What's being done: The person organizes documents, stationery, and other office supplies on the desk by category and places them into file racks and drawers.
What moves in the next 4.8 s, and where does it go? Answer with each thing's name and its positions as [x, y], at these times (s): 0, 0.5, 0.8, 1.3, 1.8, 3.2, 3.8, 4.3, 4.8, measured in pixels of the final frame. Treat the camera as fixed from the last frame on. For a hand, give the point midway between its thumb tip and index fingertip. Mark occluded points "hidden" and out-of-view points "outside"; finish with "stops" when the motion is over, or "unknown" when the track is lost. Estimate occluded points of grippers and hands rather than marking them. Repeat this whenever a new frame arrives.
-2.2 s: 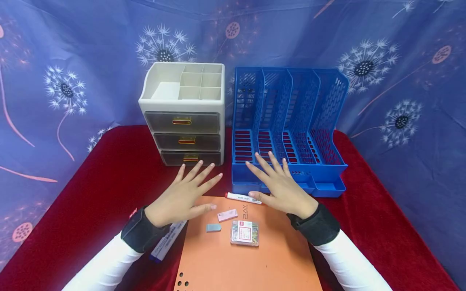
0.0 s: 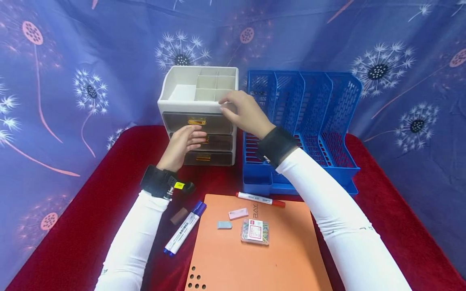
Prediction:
translucent gray drawer with gold handle: [198, 123] [200, 123] [201, 123] [201, 125] [200, 131] [196, 147] stops
left hand: [202, 126] [203, 123] [204, 123] [203, 125] [202, 133] [197, 154] [197, 174] [196, 201] [188, 213]

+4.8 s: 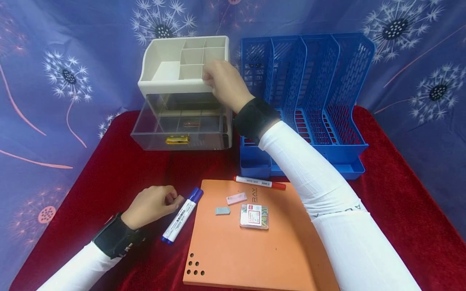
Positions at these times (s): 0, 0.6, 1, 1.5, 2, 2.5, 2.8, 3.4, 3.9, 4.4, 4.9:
tan eraser: [175, 202] [176, 201] [175, 197] [174, 191] [177, 184] [180, 175] [178, 165] [170, 134] [166, 121] [167, 113] [171, 117]
left hand: [182, 204] [182, 205] [179, 200] [177, 195] [179, 189] [179, 181] [176, 170] [170, 136] [166, 122] [168, 115] [176, 118]

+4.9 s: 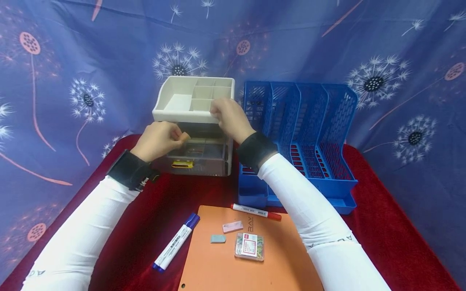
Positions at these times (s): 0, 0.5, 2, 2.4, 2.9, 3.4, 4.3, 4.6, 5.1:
left hand: [186, 140] [184, 141] [186, 142] [184, 139] [214, 161] [232, 205] [239, 228] [238, 227] [237, 224]

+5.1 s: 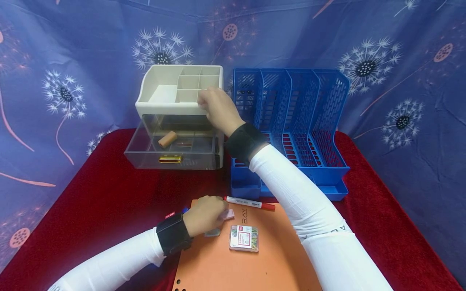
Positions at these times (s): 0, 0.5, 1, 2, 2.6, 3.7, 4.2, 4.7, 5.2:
pink eraser: [227, 214] [222, 199] [215, 189] [192, 146] [188, 137] [185, 141] [186, 145] stops
left hand: [229, 218] [222, 204] [214, 194] [192, 147] [188, 139] [186, 142] [185, 146] [185, 146] [186, 139]

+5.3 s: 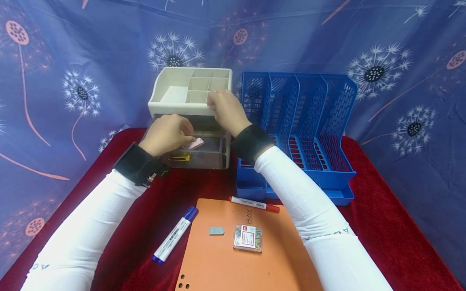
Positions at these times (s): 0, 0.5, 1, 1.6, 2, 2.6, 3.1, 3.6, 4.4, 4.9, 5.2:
light blue eraser: [216, 231] [216, 231] [216, 231] [216, 231] [219, 231] [220, 230] [220, 230] [218, 223] [203, 175] [193, 141] [190, 131]
left hand: [195, 136] [208, 147] [221, 187] [225, 231] [224, 237] [225, 230] [226, 231] [224, 225] [210, 181] [198, 142] [194, 131]

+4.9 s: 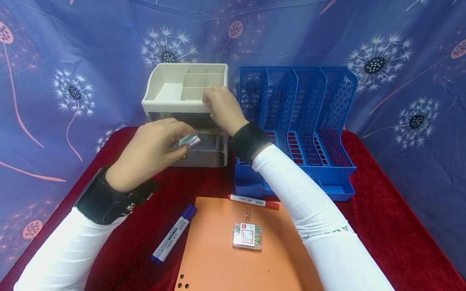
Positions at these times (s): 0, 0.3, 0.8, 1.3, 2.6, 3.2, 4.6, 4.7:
light blue eraser: [187, 140] [184, 130] [181, 130] [181, 136] stops
left hand: [193, 141] [188, 129] [184, 130] [183, 136] [182, 133] [188, 151] stops

